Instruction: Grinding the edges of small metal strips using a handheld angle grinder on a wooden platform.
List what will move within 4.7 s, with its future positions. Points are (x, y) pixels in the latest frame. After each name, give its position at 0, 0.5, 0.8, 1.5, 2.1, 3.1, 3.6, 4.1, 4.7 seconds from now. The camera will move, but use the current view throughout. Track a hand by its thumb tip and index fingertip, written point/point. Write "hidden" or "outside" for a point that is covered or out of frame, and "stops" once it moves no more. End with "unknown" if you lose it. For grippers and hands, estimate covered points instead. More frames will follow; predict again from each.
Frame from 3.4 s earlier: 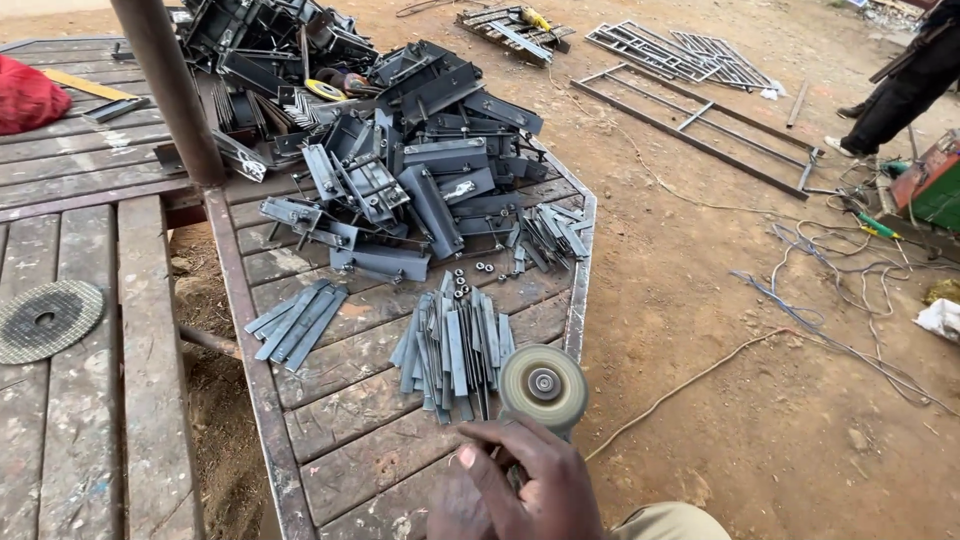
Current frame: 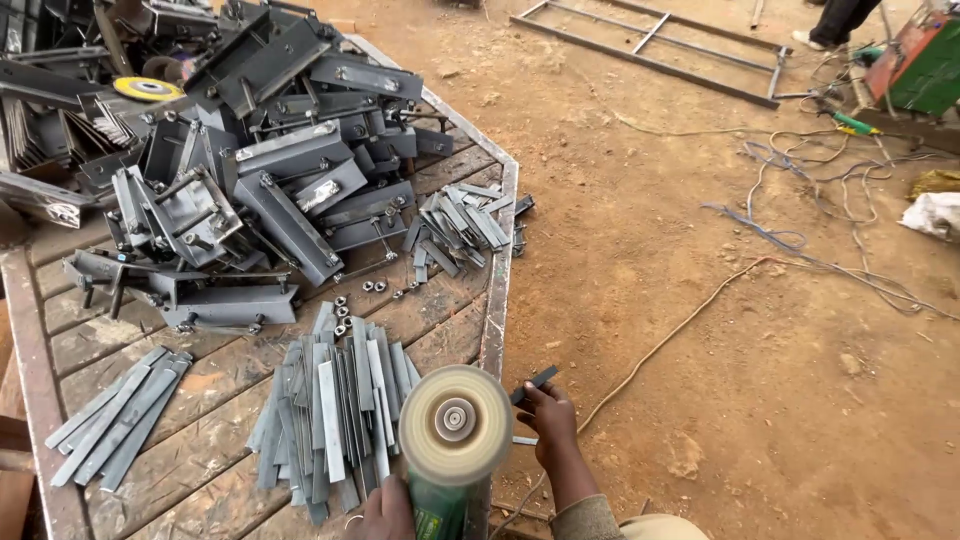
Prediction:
green angle grinder: (449, 457) (464, 443) (459, 451) stops
small flat gray metal strip: (534, 384) (573, 409) (620, 412) (467, 517) (573, 446) (565, 443) (592, 432) (532, 479) (562, 468)
left hand: (418, 501)/(401, 503) (475, 537)/(423, 482) outside/(424, 502) outside/(414, 486) outside/(418, 494) outside/(418, 499) outside/(415, 494) outside/(413, 489) outside/(416, 496)
right hand: (527, 385)/(525, 385) (570, 404)/(572, 399) (620, 413)/(618, 401) (469, 517)/(449, 499) (565, 439)/(574, 436) (560, 430)/(566, 430) (621, 425)/(568, 404) (513, 476)/(501, 432) (547, 460)/(522, 445)

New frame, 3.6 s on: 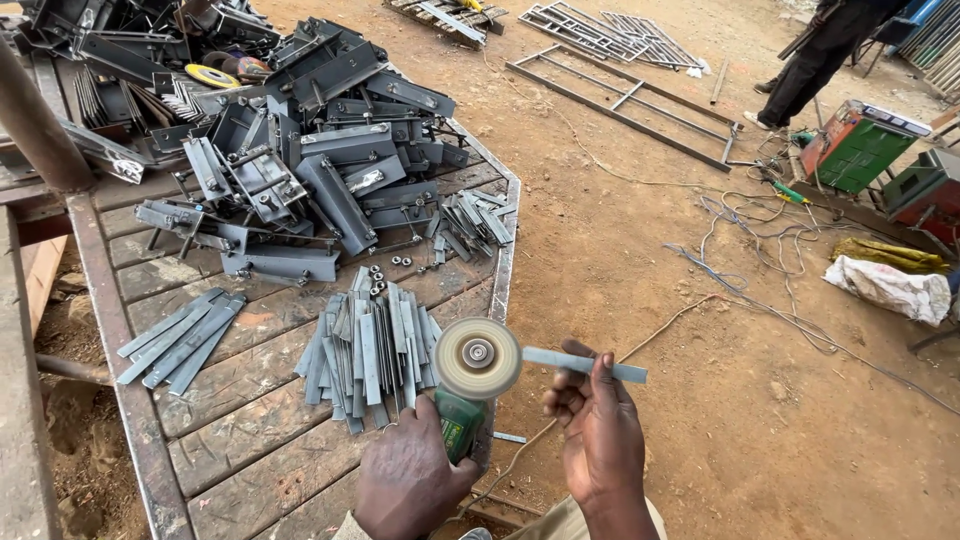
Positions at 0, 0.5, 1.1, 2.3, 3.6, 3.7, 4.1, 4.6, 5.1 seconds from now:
small flat gray metal strip: (583, 364) (545, 383) (561, 388) (561, 333) (523, 349) (533, 344) (540, 353) (531, 391) (556, 376)
left hand: (476, 457)/(432, 420) (477, 458)/(431, 416) (474, 458)/(433, 422) (482, 457)/(431, 418) (460, 475)/(415, 431) (461, 473)/(418, 431) stops
right hand: (606, 357)/(566, 346) (532, 378)/(521, 352) (551, 381)/(530, 373) (546, 328)/(541, 337) (505, 356)/(501, 365) (516, 348)/(504, 343) (530, 354)/(515, 349) (527, 396)/(519, 399) (559, 381)/(538, 346)

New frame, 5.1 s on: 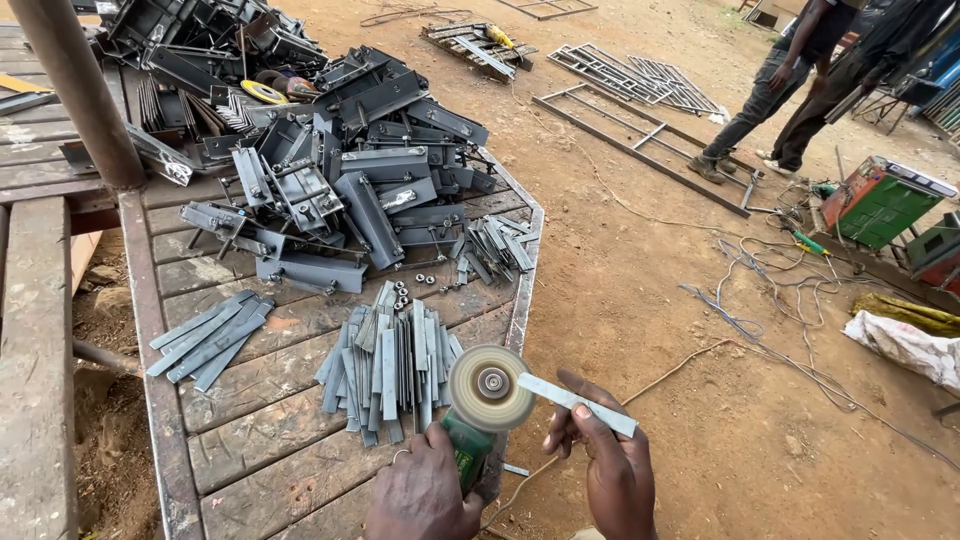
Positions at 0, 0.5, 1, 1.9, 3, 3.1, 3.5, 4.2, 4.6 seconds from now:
small flat gray metal strip: (578, 405) (545, 422) (589, 415) (543, 460) (569, 371) (567, 372) (563, 391) (566, 392) (569, 402)
right hand: (581, 410)/(561, 373) (534, 427)/(528, 398) (594, 401)/(566, 411) (536, 430)/(541, 443) (572, 375)/(553, 374) (562, 373)/(550, 378) (556, 391)/(545, 393) (541, 396)/(557, 399) (544, 404)/(558, 411)

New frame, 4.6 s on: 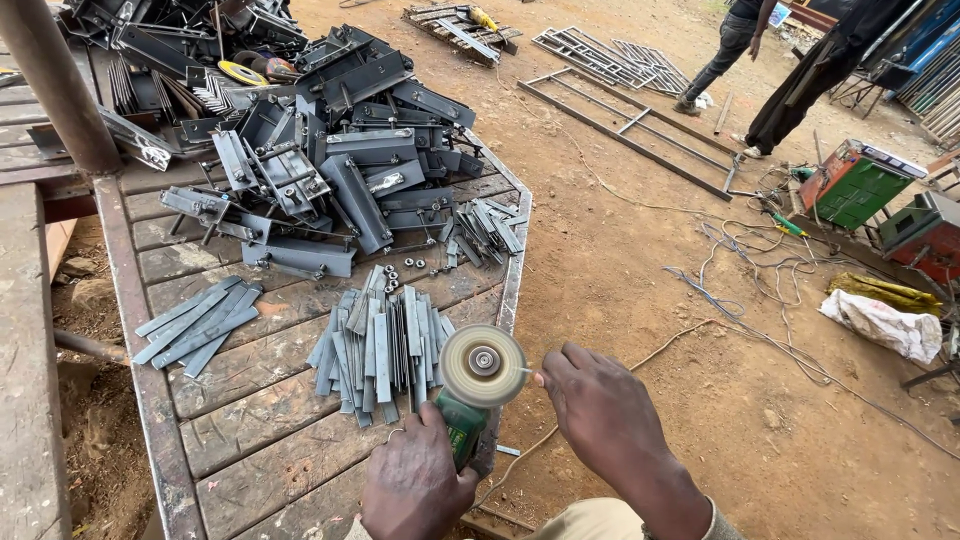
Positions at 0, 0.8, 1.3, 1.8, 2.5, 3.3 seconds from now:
right hand: (538, 380)/(552, 387) (548, 355)/(557, 374) (543, 386)/(558, 397) (551, 399)/(566, 406) (540, 384)/(566, 397) (556, 382)/(566, 387)

